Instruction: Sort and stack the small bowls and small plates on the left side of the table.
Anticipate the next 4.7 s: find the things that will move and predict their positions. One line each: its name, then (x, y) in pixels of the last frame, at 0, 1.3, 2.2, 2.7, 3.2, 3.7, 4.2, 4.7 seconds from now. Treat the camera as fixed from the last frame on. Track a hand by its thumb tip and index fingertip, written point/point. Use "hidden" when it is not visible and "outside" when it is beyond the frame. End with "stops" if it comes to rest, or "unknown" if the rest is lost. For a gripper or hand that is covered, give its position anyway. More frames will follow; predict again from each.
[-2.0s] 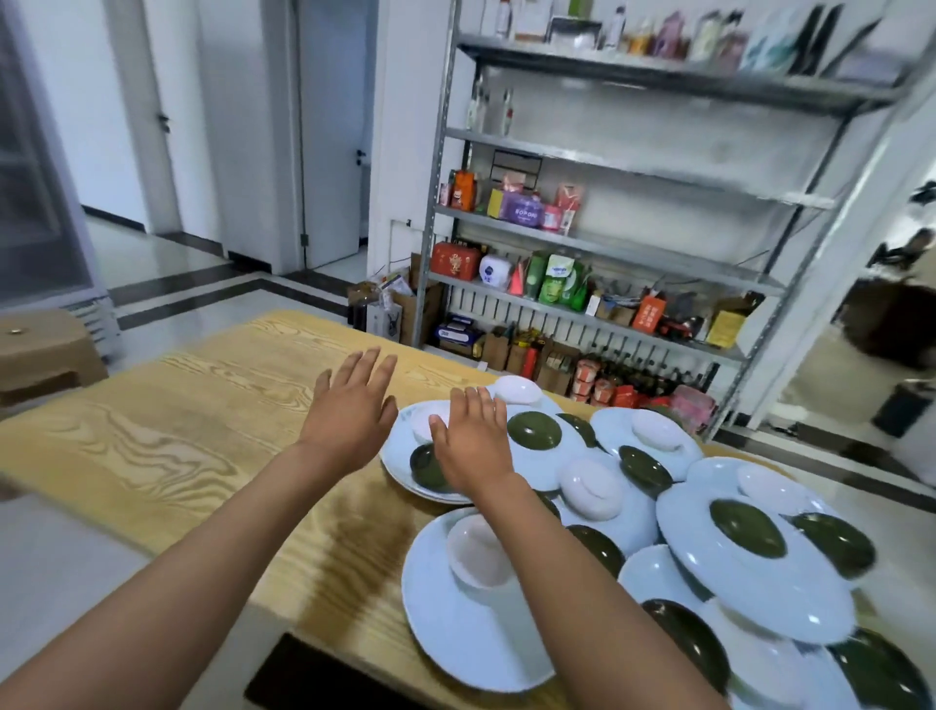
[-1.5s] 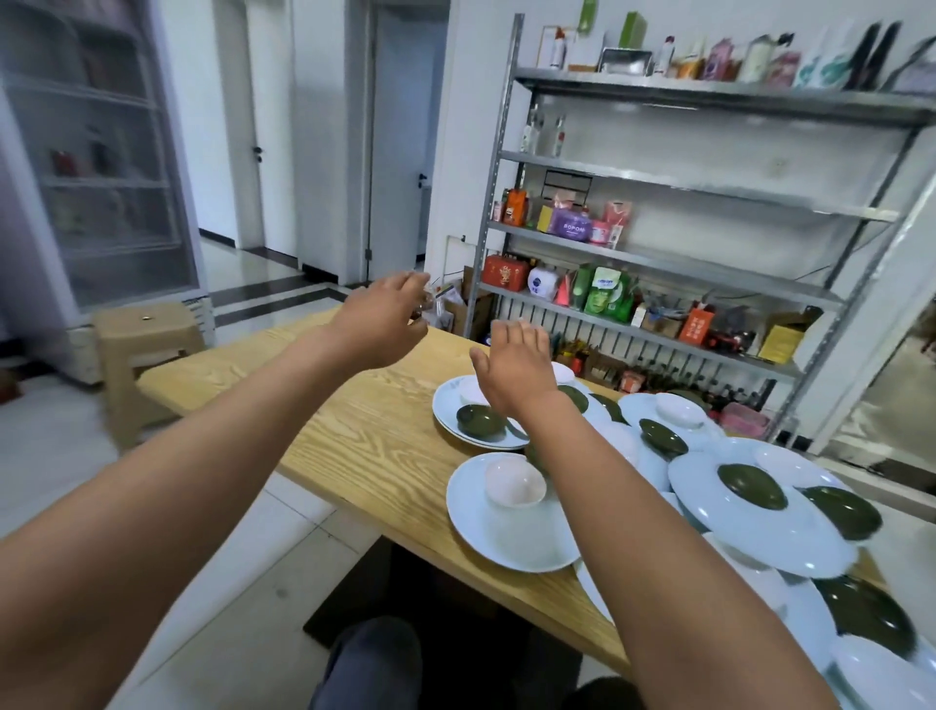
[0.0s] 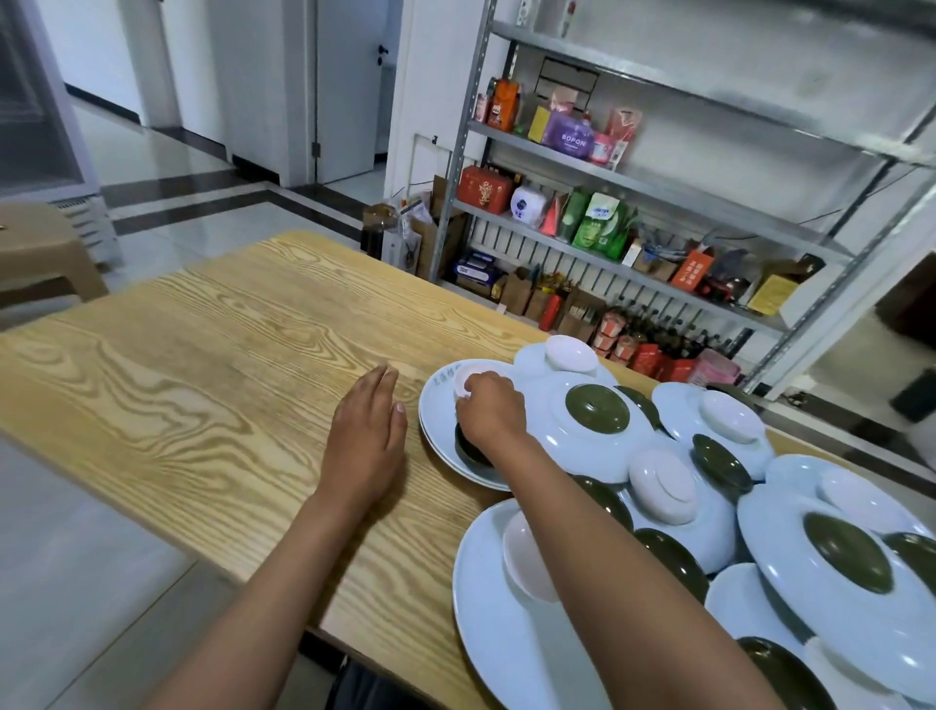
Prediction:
small white dish: (469, 381) (328, 341) (310, 327) stops
small dark green dish: (597, 408) (597, 408) (597, 408) (597, 408) (592, 398) (588, 395) (509, 337) (416, 335)
left hand: (398, 405)/(393, 375) (304, 379)/(309, 360) (299, 373)/(298, 330) (460, 369)/(466, 333) (533, 400)/(535, 361) (521, 400)/(521, 364) (495, 369)/(491, 340) (388, 354)/(400, 350)
right hand: (472, 399)/(473, 409) (353, 373)/(339, 349) (349, 387)/(363, 390) (512, 354)/(517, 341) (571, 409)/(602, 400) (566, 409)/(599, 394) (493, 322)/(523, 310) (399, 324)/(423, 309)

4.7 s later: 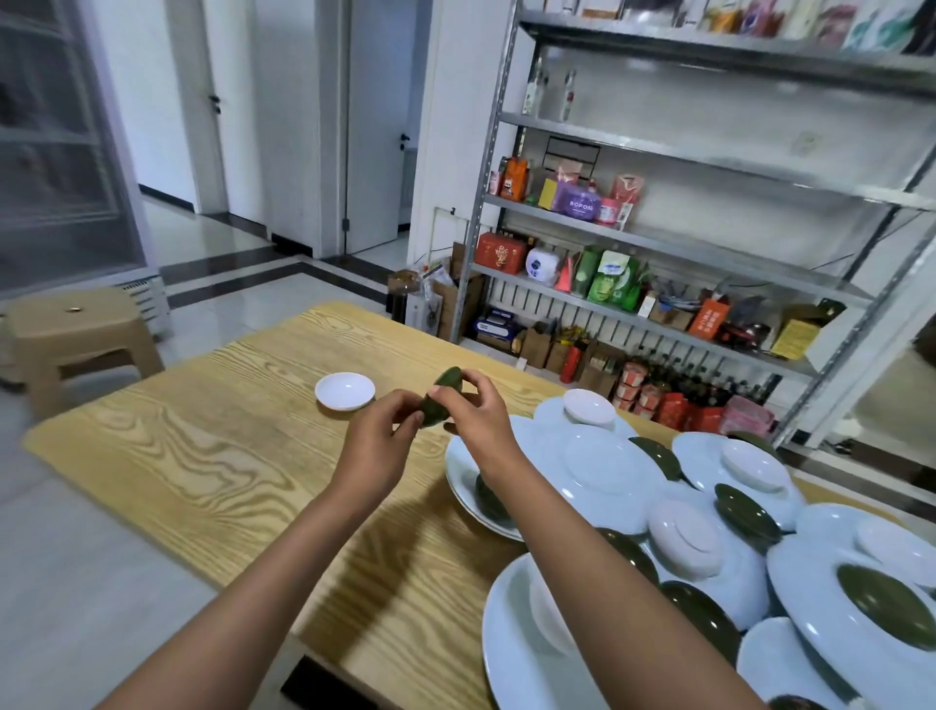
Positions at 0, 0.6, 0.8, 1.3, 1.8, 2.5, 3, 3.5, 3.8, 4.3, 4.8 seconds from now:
small dark green dish: (442, 397) (396, 417) (400, 410) (403, 412) (403, 412) (403, 412) (403, 412) hidden hidden hidden hidden
small dark green dish: (488, 499) (488, 499) (488, 499) (488, 499) (499, 496) (473, 435) (436, 420) (401, 405) (408, 409) (399, 413) (399, 413)
left hand: (417, 414)/(428, 410) (382, 447)/(391, 428) (386, 443)/(394, 432) (396, 442)/(396, 420) (402, 471)/(398, 452) (418, 487)/(430, 443) (425, 458)/(429, 442) (398, 427)/(400, 423) (404, 434)/(408, 431) (463, 405)/(466, 389) (482, 405)/(485, 386)
right hand: (427, 387)/(447, 372) (458, 430)/(456, 409) (472, 437)/(464, 419) (499, 475)/(487, 438) (503, 493)/(480, 468) (505, 419)/(489, 418) (470, 417)/(456, 416) (479, 425)/(467, 418) (474, 421)/(462, 412) (520, 401)/(511, 391) (568, 409)/(578, 398)

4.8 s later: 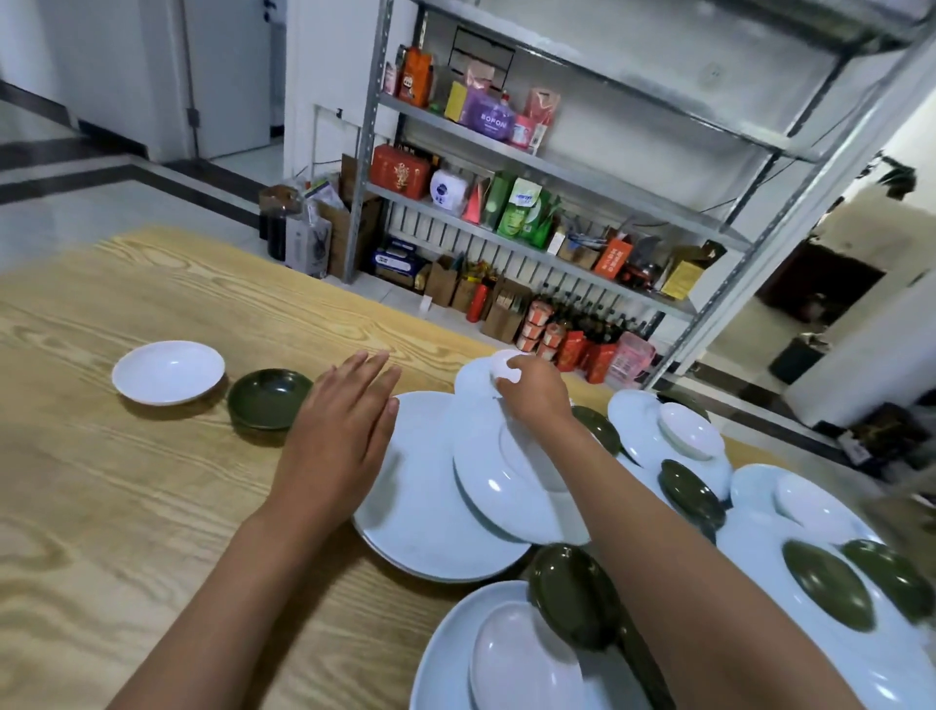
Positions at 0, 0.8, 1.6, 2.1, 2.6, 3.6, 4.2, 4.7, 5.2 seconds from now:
small white dish: (507, 366) (473, 341) (221, 345) (158, 365) (164, 366) (168, 375) stops
small dark green dish: (575, 594) (575, 594) (575, 594) (575, 594) (575, 594) (593, 624) (598, 554) (428, 500) (271, 409)
left hand: (391, 399)/(394, 365) (385, 401)/(392, 369) (189, 402)/(193, 379) (125, 402)/(132, 387) (170, 411)/(171, 380) (542, 623)/(557, 568) (545, 612)/(565, 555) (407, 557)/(411, 525) (262, 449)/(267, 432)
right hand: (499, 379)/(508, 363) (480, 359)/(470, 357) (227, 390)/(209, 375) (246, 417)/(241, 363) (268, 423)/(259, 370) (608, 673)/(586, 652) (606, 594)/(579, 571) (474, 554)/(442, 494) (380, 517)/(385, 440)

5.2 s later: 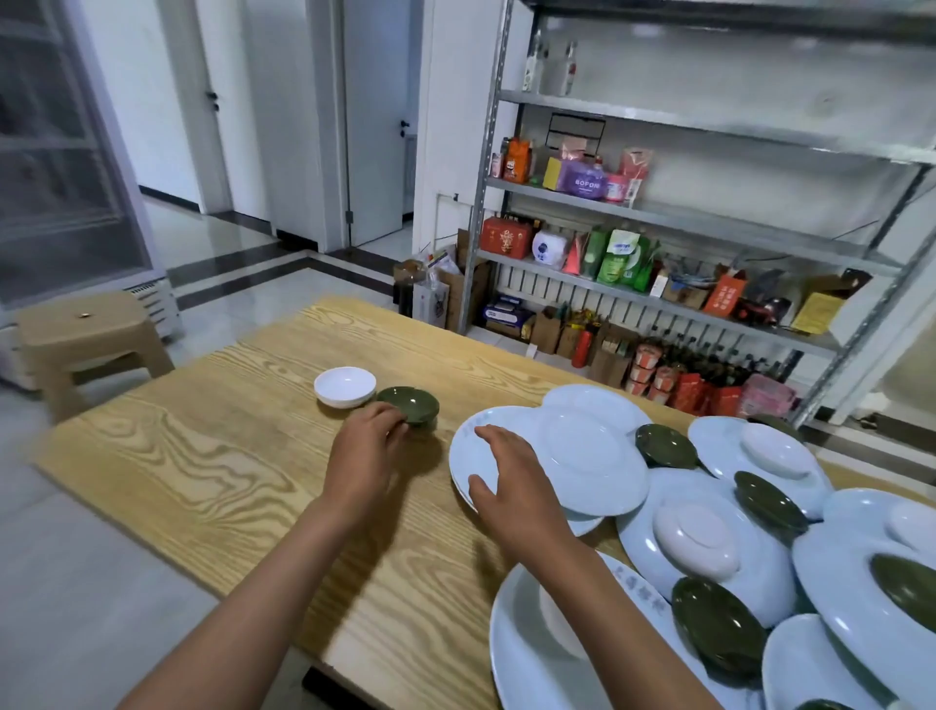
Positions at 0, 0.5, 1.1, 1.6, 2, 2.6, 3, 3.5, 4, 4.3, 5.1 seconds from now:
small white dish: (560, 621) (560, 621) (560, 621) (560, 621) (584, 606) (547, 526) (441, 461) (339, 391) (343, 383) stops
left hand: (401, 428)/(404, 419) (405, 425)/(406, 421) (524, 493)/(532, 469) (637, 584)/(643, 563) (591, 602)/(603, 581) (538, 583)/(537, 559) (420, 503)/(420, 488) (323, 419)/(323, 412) (328, 398)/(330, 393) (326, 401)/(329, 385) (624, 545)/(633, 531)
right hand: (473, 470)/(478, 421) (471, 470)/(475, 429) (604, 540)/(609, 494) (660, 679)/(636, 613) (620, 668)/(588, 615) (569, 587)/(553, 574) (462, 506)/(455, 459) (381, 508)/(388, 467) (379, 505)/(387, 470) (378, 507)/(388, 470) (677, 574)/(693, 530)

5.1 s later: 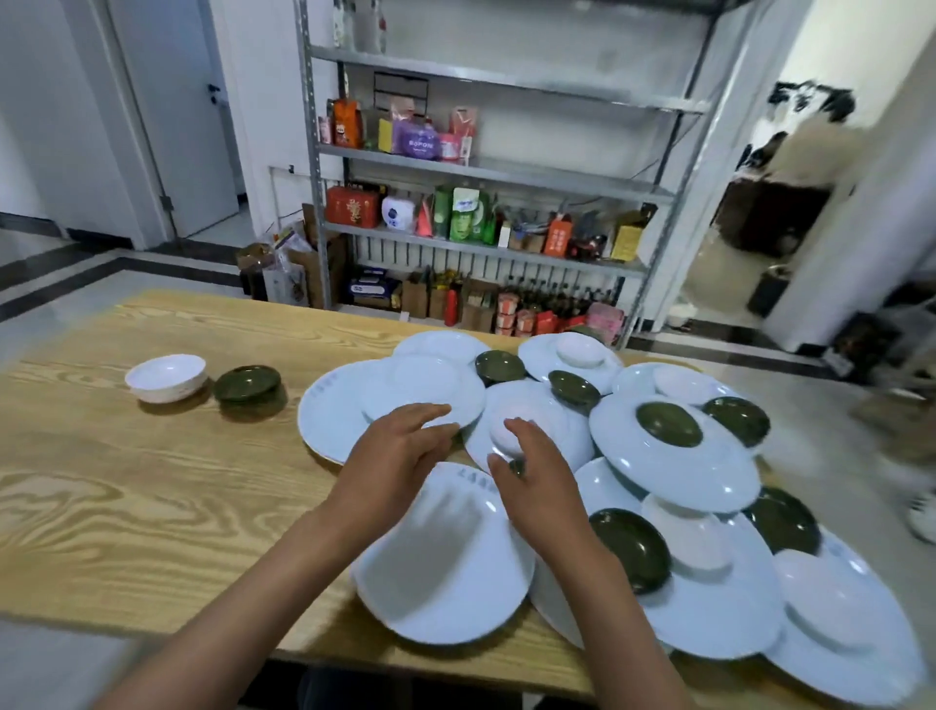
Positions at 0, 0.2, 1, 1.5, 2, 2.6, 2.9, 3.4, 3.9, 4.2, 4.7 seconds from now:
small dark green dish: (516, 467) (526, 481) (486, 455) (381, 418) (254, 384) stops
left hand: (444, 441)/(455, 430) (486, 475)/(500, 466) (458, 482)/(469, 452) (357, 447)/(363, 430) (229, 413)/(225, 399) (227, 395)/(225, 382) (230, 401)/(234, 380) (334, 377)/(342, 353) (426, 384)/(436, 361) (433, 381)/(444, 360) (427, 371)/(437, 355)
right hand: (493, 454)/(506, 418) (522, 508)/(523, 473) (492, 488)/(486, 494) (392, 461)/(380, 419) (299, 434)/(303, 384) (287, 427)/(288, 388) (293, 417)/(296, 379) (383, 385)/(385, 348) (474, 382)/(482, 363) (496, 366)/(496, 370) (497, 379)/(494, 378)

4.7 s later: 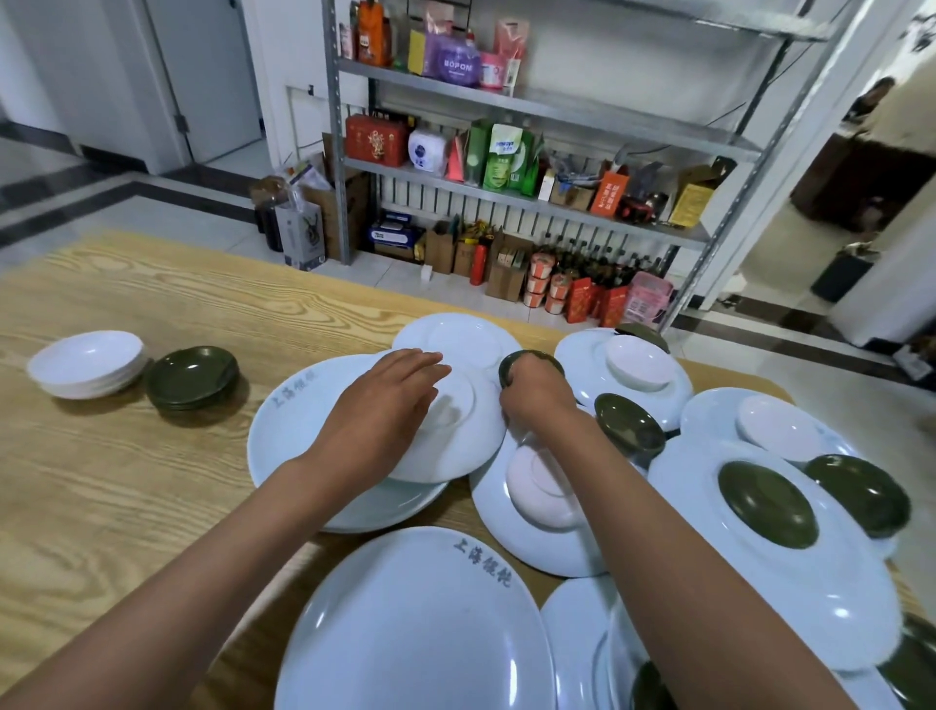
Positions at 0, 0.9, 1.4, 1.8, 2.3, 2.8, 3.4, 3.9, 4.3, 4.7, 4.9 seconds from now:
small dark green dish: (528, 366) (374, 333) (227, 340) (210, 366) (201, 371) stops
small dark green dish: (651, 688) (651, 688) (651, 688) (651, 688) (651, 688) (651, 688) (651, 688) outside outside (643, 677) (565, 594)
left hand: (425, 392)/(441, 368) (321, 359)/(326, 311) (160, 392)/(173, 368) (155, 401)/(171, 386) (144, 415)/(155, 377) (291, 429)/(305, 382) (613, 652)/(655, 609) outside/(669, 690) outside outside (542, 681)/(568, 660)
right hand: (522, 398)/(518, 399) (384, 345)/(364, 334) (223, 389)/(219, 315) (226, 417)/(221, 355) (215, 426)/(221, 360) (354, 439)/(366, 370) outside outside outside outside (635, 676)/(605, 620)

